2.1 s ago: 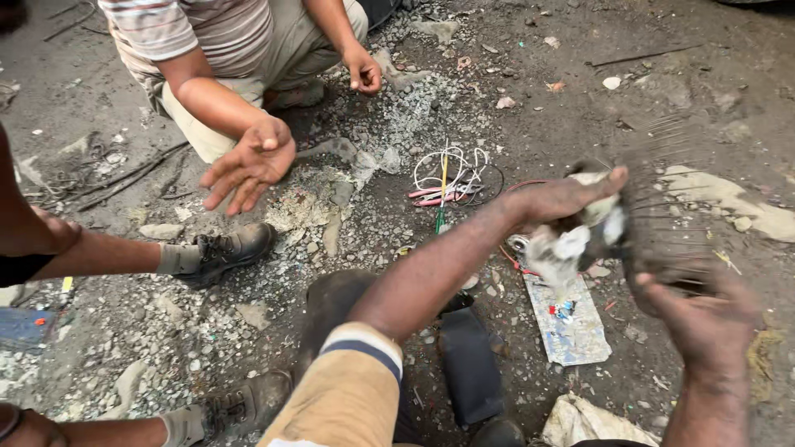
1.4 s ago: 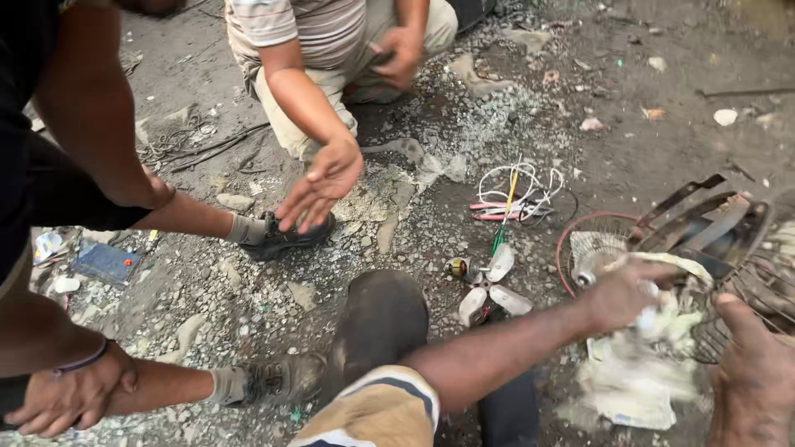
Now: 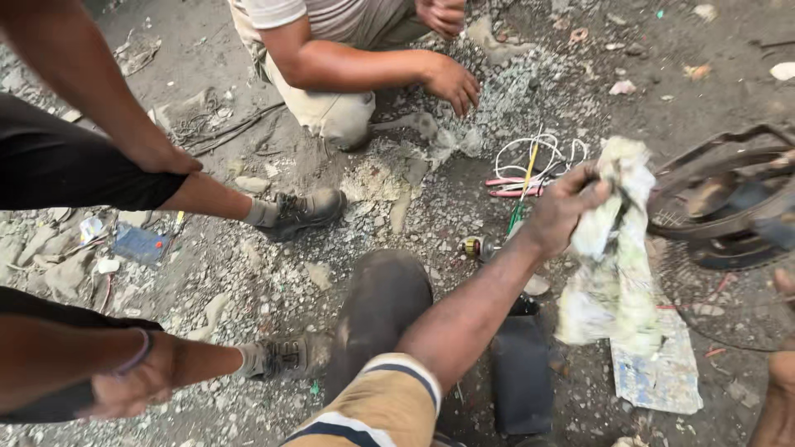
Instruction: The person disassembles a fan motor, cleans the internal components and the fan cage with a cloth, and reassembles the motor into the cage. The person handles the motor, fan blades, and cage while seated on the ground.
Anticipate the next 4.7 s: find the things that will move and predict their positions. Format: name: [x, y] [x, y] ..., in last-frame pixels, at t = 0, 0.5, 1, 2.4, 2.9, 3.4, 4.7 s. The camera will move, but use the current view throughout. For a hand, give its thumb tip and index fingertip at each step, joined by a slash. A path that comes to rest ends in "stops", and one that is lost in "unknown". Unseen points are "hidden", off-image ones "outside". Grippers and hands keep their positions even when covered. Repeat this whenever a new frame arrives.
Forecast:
wire fan cage with black motor housing: [727, 211] [731, 224] [771, 272] [762, 350] outside hidden [682, 433]
dirty white cloth: [611, 248] [650, 239] [552, 249] [530, 285] [418, 275] [401, 262] hidden
motor rotor with shaft and silver cover: [477, 248] [477, 248] [477, 248] [477, 248] [477, 248] [479, 254] [629, 302]
left hand: [626, 197]/[631, 187] [675, 211]/[682, 206] [568, 221]/[608, 159] [580, 232]/[551, 222] [440, 278]/[437, 255] [456, 257]/[480, 223] [601, 361]/[624, 264]
right hand: [755, 286]/[775, 262] [787, 288]/outside outside [764, 326]/[785, 286] outside unknown

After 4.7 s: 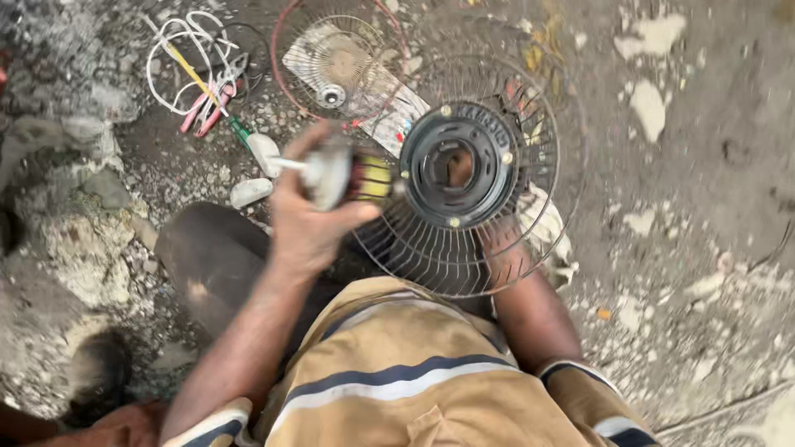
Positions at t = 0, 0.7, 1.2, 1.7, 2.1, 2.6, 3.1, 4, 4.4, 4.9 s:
wire fan cage with black motor housing: [460, 165] [474, 215] [476, 233] [468, 237] [480, 239] [487, 236] [477, 234] [472, 242] stops
motor rotor with shaft and silver cover: [345, 176] [441, 216] [456, 230] [448, 234] [463, 238] [461, 231] [444, 219] [441, 224] [442, 226] [447, 230]
left hand: [379, 211]/[330, 127] [459, 250]/[442, 180] [472, 264]/[457, 198] [430, 226]/[451, 211] [451, 227]/[456, 218] [446, 214]/[459, 208] [417, 198]/[441, 195] [414, 204]/[439, 198] [417, 206]/[439, 200] [423, 213]/[447, 206]
right hand: [472, 132]/[463, 137] [502, 232]/[498, 243] [519, 217]/[485, 191] [502, 216]/[475, 195] [521, 199]/[521, 201] [540, 231]/[542, 217] [502, 208]/[495, 188] [496, 207]/[498, 186] [500, 219]/[485, 191] [510, 223]/[502, 204]

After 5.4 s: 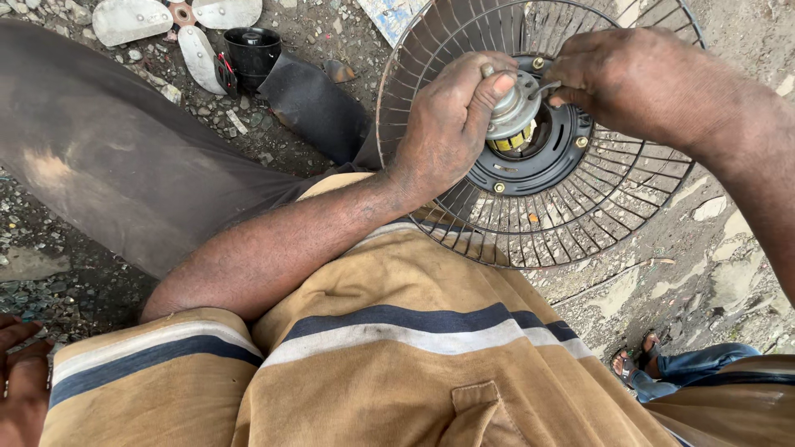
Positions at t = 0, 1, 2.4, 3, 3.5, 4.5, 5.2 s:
wire fan cage with black motor housing: [528, 125] [529, 127] [518, 137] [485, 136] [486, 134] [502, 138] [499, 139]
motor rotor with shaft and silver cover: [512, 109] [523, 121] [520, 131] [489, 130] [482, 127] [498, 132] [497, 135]
left hand: [504, 83]/[510, 77] [529, 115]/[522, 96] [522, 112]/[517, 105] [475, 102]/[477, 95] [474, 105]/[470, 95] [500, 108]/[488, 103] [500, 112]/[489, 106]
right hand: [558, 109]/[555, 81] [568, 118]/[564, 96] [692, 119]/[655, 71] [540, 109]/[521, 86] [526, 116]/[515, 88] [567, 105]/[553, 98] [541, 127]/[542, 114]

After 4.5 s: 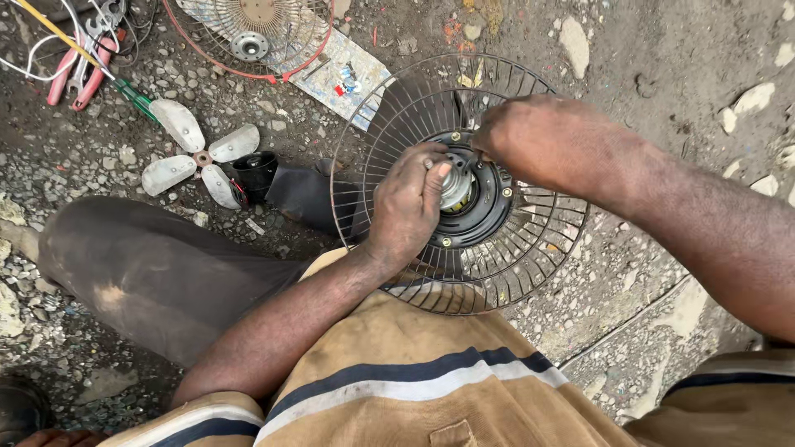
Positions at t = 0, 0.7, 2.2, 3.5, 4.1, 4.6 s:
wire fan cage with black motor housing: [460, 189] [459, 189] [419, 187] [456, 194] [507, 183] [485, 166]
motor rotor with shaft and silver cover: [453, 185] [453, 188] [409, 182] [447, 194] [509, 201] [469, 178]
left hand: [446, 166]/[439, 163] [447, 169]/[441, 165] [394, 174]/[397, 165] [461, 233]/[447, 164] [501, 247]/[508, 181] [473, 223]/[468, 150]
right hand: [507, 147]/[495, 144] [493, 169]/[493, 158] [456, 172]/[465, 133] [478, 193]/[457, 188] [518, 175]/[494, 161] [525, 161]/[500, 142]

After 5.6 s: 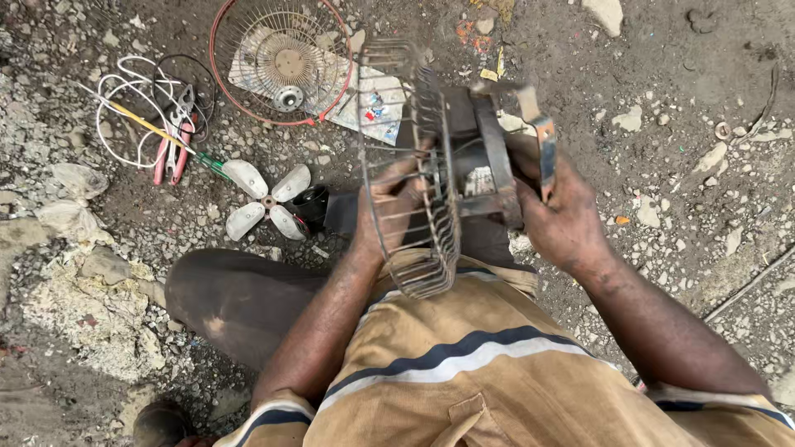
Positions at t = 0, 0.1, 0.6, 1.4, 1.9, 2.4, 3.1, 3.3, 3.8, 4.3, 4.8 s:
wire fan cage with black motor housing: [447, 171] [461, 164] [443, 170] [430, 201] [432, 203] [455, 196] [416, 196] [425, 193] [415, 196] [420, 198] [404, 205]
motor rotor with shaft and silver cover: [429, 169] hidden hidden hidden hidden hidden [443, 210] [453, 201] [438, 202] [448, 200] [429, 199]
left hand: [422, 178]/[426, 151] [431, 181]/[432, 152] [424, 193]/[421, 150] [404, 212]/[416, 190] [412, 208]/[432, 197] [455, 214]/[463, 188] [400, 193]/[425, 179] [406, 197]/[431, 184] [370, 208]/[422, 192] [380, 206]/[426, 191] [368, 217]/[412, 201]
right hand: [515, 184]/[513, 140] [520, 189]/[522, 150] [503, 201]/[506, 153] [454, 257]/[447, 172] [437, 239]/[441, 189] [451, 212]/[463, 193] [450, 241]/[422, 177] [456, 233]/[426, 167] [451, 236]/[418, 166] [453, 239]/[421, 165] [432, 238]/[401, 170]

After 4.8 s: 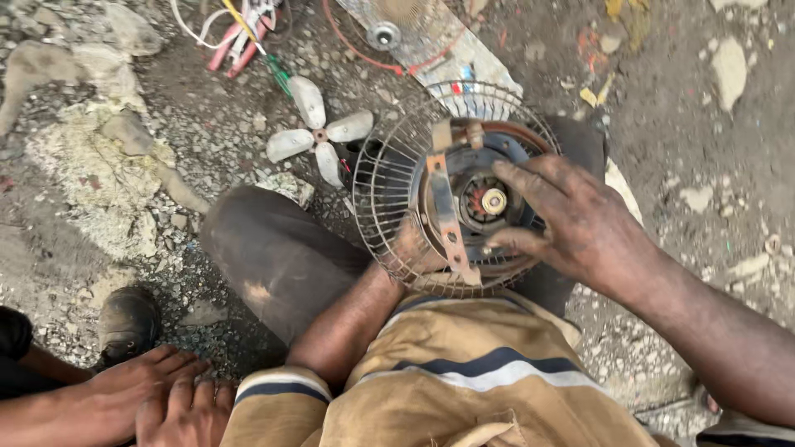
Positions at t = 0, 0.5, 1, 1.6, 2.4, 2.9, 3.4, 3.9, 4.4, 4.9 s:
wire fan cage with black motor housing: [470, 199] [425, 239] [392, 135] [335, 116] [382, 146] [390, 156] [395, 149] [398, 152] [404, 151] [415, 153]
motor rotor with shaft and silver cover: [488, 200] [434, 245] [402, 131] [347, 122] [401, 158] [404, 166] [417, 157] hidden hidden hidden
round silver motor end cap: [384, 36] [384, 36] outside outside [583, 111] [595, 118] [556, 162] [485, 212] [492, 222] [510, 216]
left hand: [418, 192]/[468, 194] [367, 228]/[408, 218] [330, 168]/[375, 143] [253, 147]/[307, 111] [302, 164]/[340, 134] [318, 162]/[350, 137] [335, 154]/[361, 132] [342, 182]/[367, 163] [362, 197]/[374, 171] [371, 191]/[391, 162]
right hand: [497, 248]/[499, 166] [415, 46]/[408, 33] outside outside [658, 64]/[559, 52] [657, 96]/[560, 73] [534, 197]/[530, 102] [442, 225]/[446, 142] [447, 231]/[452, 156] [434, 227]/[474, 133]

